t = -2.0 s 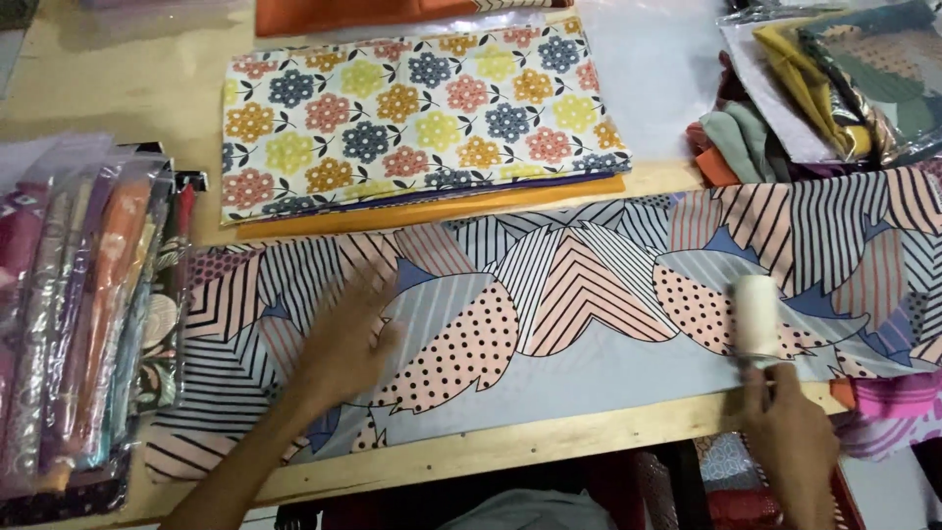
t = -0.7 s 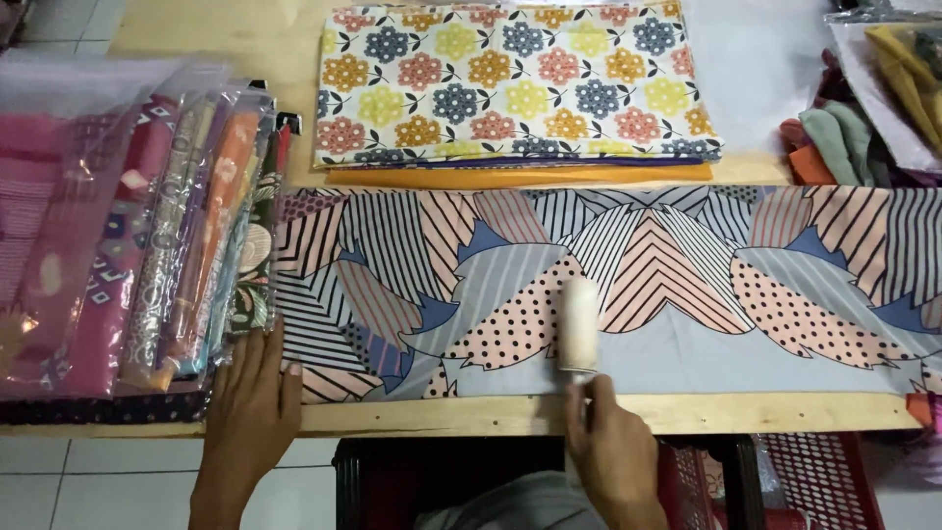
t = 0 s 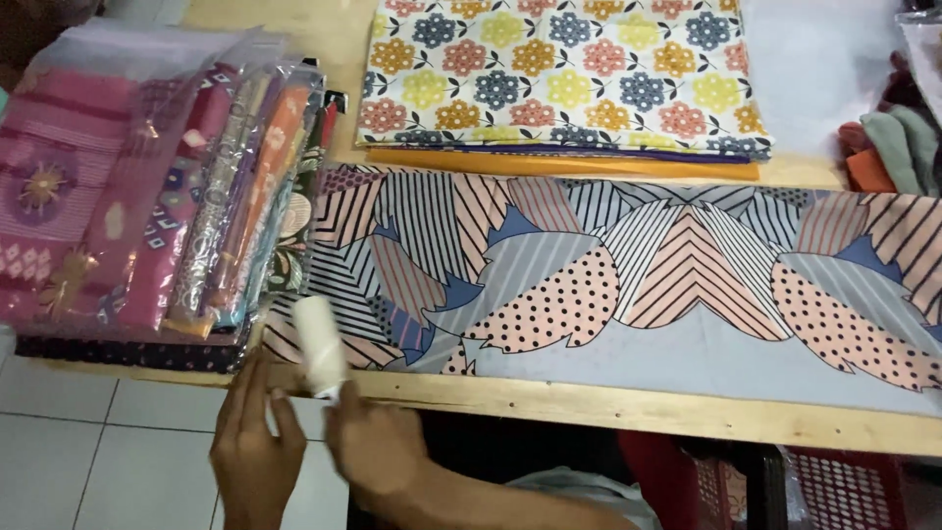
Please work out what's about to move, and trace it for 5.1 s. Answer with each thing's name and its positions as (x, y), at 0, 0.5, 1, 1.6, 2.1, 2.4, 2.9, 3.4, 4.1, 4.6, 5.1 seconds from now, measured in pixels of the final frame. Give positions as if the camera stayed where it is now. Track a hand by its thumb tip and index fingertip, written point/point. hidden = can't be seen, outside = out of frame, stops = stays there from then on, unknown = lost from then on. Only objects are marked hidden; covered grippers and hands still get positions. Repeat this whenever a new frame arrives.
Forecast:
white lint roller: (322, 355) (469, 320) (486, 340) (694, 301) (479, 219) (670, 225) (507, 229) (611, 254) (783, 253) (842, 269) (683, 345)
left hand: (270, 393)/(263, 355) (322, 366)/(311, 318) (445, 317)/(436, 265) (416, 272)/(391, 230) (369, 209)/(350, 171) (372, 215)/(350, 178) (400, 228)/(377, 190) (513, 249)/(511, 212) (564, 259)/(556, 205) (593, 280)/(597, 225) (620, 328)/(641, 277)
right hand: (329, 413)/(348, 402) (479, 380)/(484, 379) (491, 399)/(512, 402) (671, 360)/(687, 357) (485, 284)/(493, 293) (643, 273)/(662, 285) (509, 293)/(522, 281) (618, 315)/(631, 308) (781, 304)/(790, 313) (840, 317)/(847, 327) (694, 401)/(696, 402)

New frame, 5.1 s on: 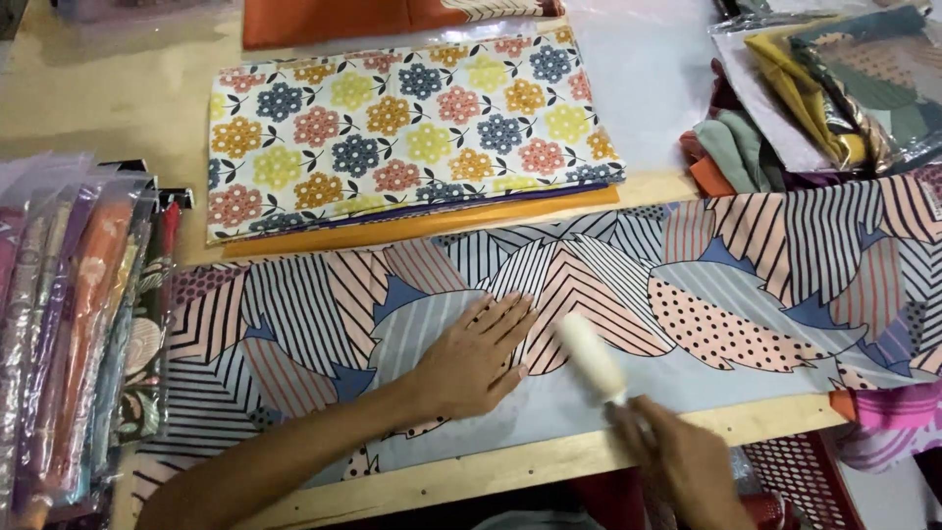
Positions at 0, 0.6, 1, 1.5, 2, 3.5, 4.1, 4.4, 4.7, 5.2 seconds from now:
white lint roller: (593, 364) (615, 389) (785, 335) (667, 371) (608, 399) (558, 408) (605, 342) (685, 299) (696, 275) (705, 240)
left hand: (526, 370)/(537, 313) (531, 406)/(546, 339) (536, 421)/(549, 337) (535, 421)/(537, 324) (535, 421)/(531, 319) (531, 403)/(522, 308) (522, 362)/(514, 300) (504, 340)/(495, 280) (479, 297)/(469, 249) (474, 296)/(466, 244)
right hand: (612, 419)/(617, 416) (648, 446)/(658, 433) (783, 384)/(799, 404) (679, 422)/(694, 428) (633, 466)/(650, 435) (589, 466)/(596, 453) (618, 395)/(638, 406) (687, 351)/(700, 355) (705, 347)/(708, 329) (710, 279)/(720, 291)

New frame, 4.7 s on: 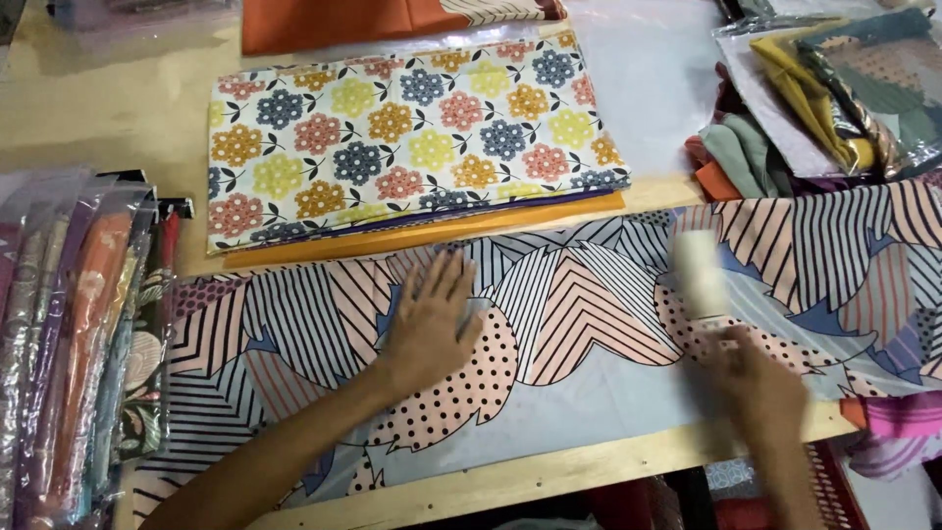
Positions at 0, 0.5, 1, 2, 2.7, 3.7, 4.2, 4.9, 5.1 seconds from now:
white lint roller: (702, 283) (711, 248) (556, 314) (736, 268) (733, 280) (660, 347) (772, 336) (800, 358) (702, 371)
left hand: (484, 308)/(473, 258) (478, 306)/(469, 254) (467, 299)/(466, 254) (480, 308)/(479, 263) (516, 375)/(527, 312) (513, 358)/(518, 303) (560, 416)/(576, 352) (560, 416)/(574, 350) (565, 417)/(572, 334)
right hand: (712, 356)/(714, 338) (716, 288)/(726, 300) (582, 368)/(591, 362) (737, 307)/(753, 321) (733, 329)/(752, 333) (680, 412)/(684, 391) (782, 387)/(790, 393) (795, 412)/(813, 431) (712, 431)/(722, 434)

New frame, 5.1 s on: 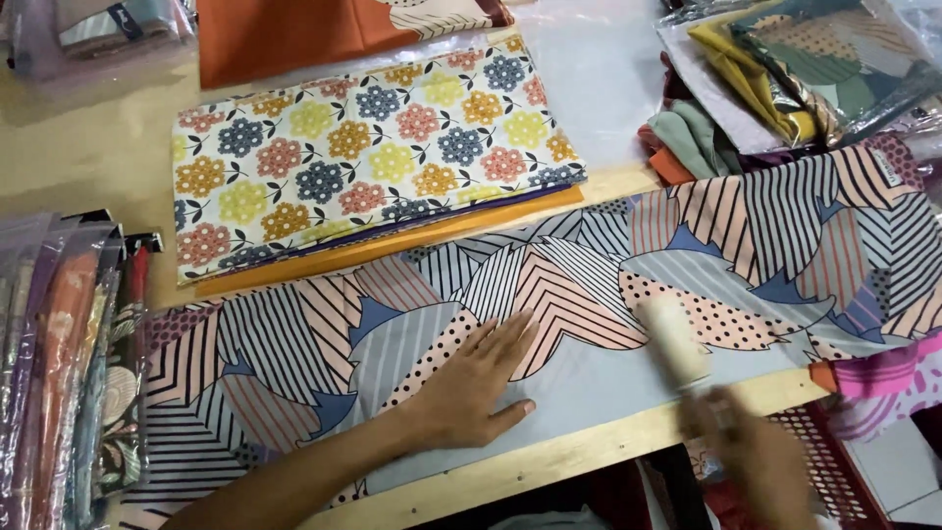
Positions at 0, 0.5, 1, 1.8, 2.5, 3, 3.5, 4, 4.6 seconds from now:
white lint roller: (677, 350) (586, 389) (644, 361) (582, 412) (521, 439) (742, 325) (674, 341) (554, 418) (600, 356)
left hand: (538, 408)/(539, 326) (538, 431)/(545, 347) (543, 438)/(533, 335) (540, 435)/(533, 332) (473, 380)/(469, 301) (496, 368)/(507, 310) (531, 403)/(537, 341) (525, 391)/(525, 322) (510, 359)/(510, 306)
right hand: (691, 408)/(703, 410) (607, 449)/(610, 431) (652, 415)/(680, 428) (618, 468)/(620, 453) (551, 492)/(572, 497) (735, 371)/(755, 381) (676, 392)/(708, 411) (586, 468)/(605, 475) (623, 425)/(639, 404)

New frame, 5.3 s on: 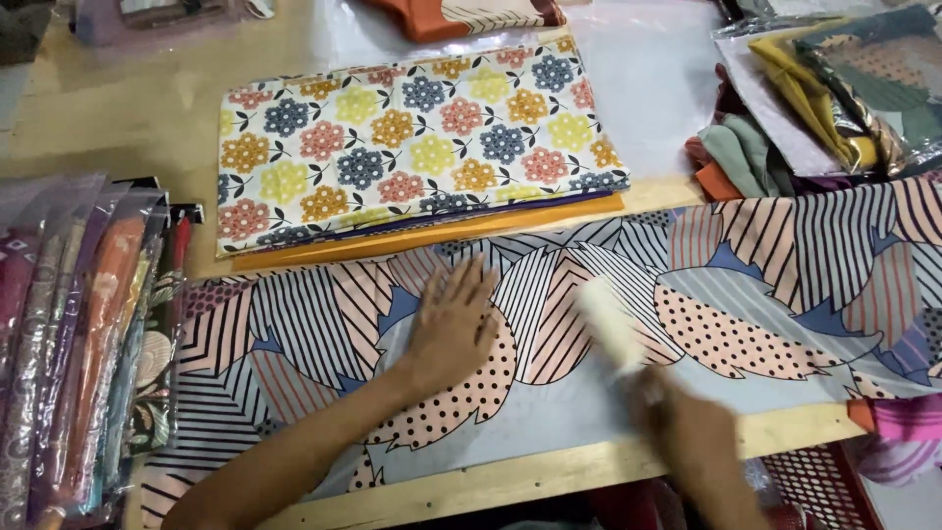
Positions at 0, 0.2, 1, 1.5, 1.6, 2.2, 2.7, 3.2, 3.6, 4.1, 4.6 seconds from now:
white lint roller: (614, 331) (557, 349) (554, 312) (695, 168) (663, 143) (634, 126) stops
grey and pink leaf-patterned scarf: (562, 327) (562, 327) (562, 327) (562, 327) (562, 327) (562, 327) (562, 327) (562, 327) (581, 329) stops
left hand: (501, 316)/(494, 265) (487, 303)/(484, 255) (457, 285)/(471, 248) (462, 282)/(473, 250) (463, 283)/(473, 251) (474, 292)/(475, 259) (798, 303)/(822, 274) (920, 265)/(940, 224) outside/(903, 203) (908, 213)/(916, 215) (916, 215)/outside
right hand: (632, 403)/(643, 392) (582, 404)/(586, 379) (594, 363)/(586, 347) (692, 218)/(707, 210) (664, 185)/(678, 167) (726, 224)/(746, 207) (894, 302)/(938, 278) outside outside outside outside

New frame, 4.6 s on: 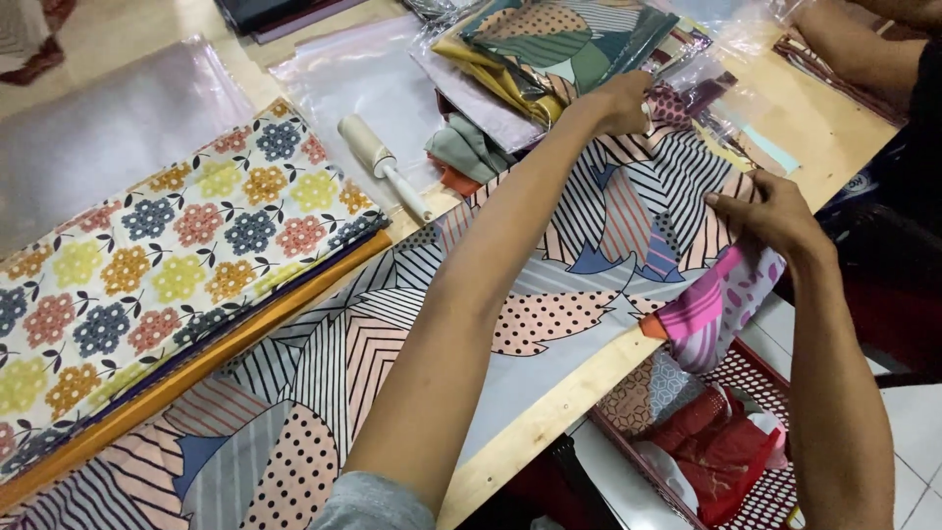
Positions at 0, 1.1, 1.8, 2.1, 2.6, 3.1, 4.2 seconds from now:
grey and pink leaf-patterned scarf: (380, 371) (367, 370) (371, 374) (339, 393) (358, 424) (350, 430) (376, 419)
left hand: (639, 126)/(650, 84) (682, 196)/(681, 157) (670, 199)/(687, 176) (674, 165)/(670, 182) (412, 331)/(403, 320) (364, 317)/(380, 338) (363, 168)/(421, 191)
right hand: (705, 198)/(733, 203) (764, 174)/(785, 163) (754, 174)/(753, 178) (766, 123)/(745, 123) (398, 425)/(374, 409) (430, 437)/(393, 415) (454, 283)/(443, 249)

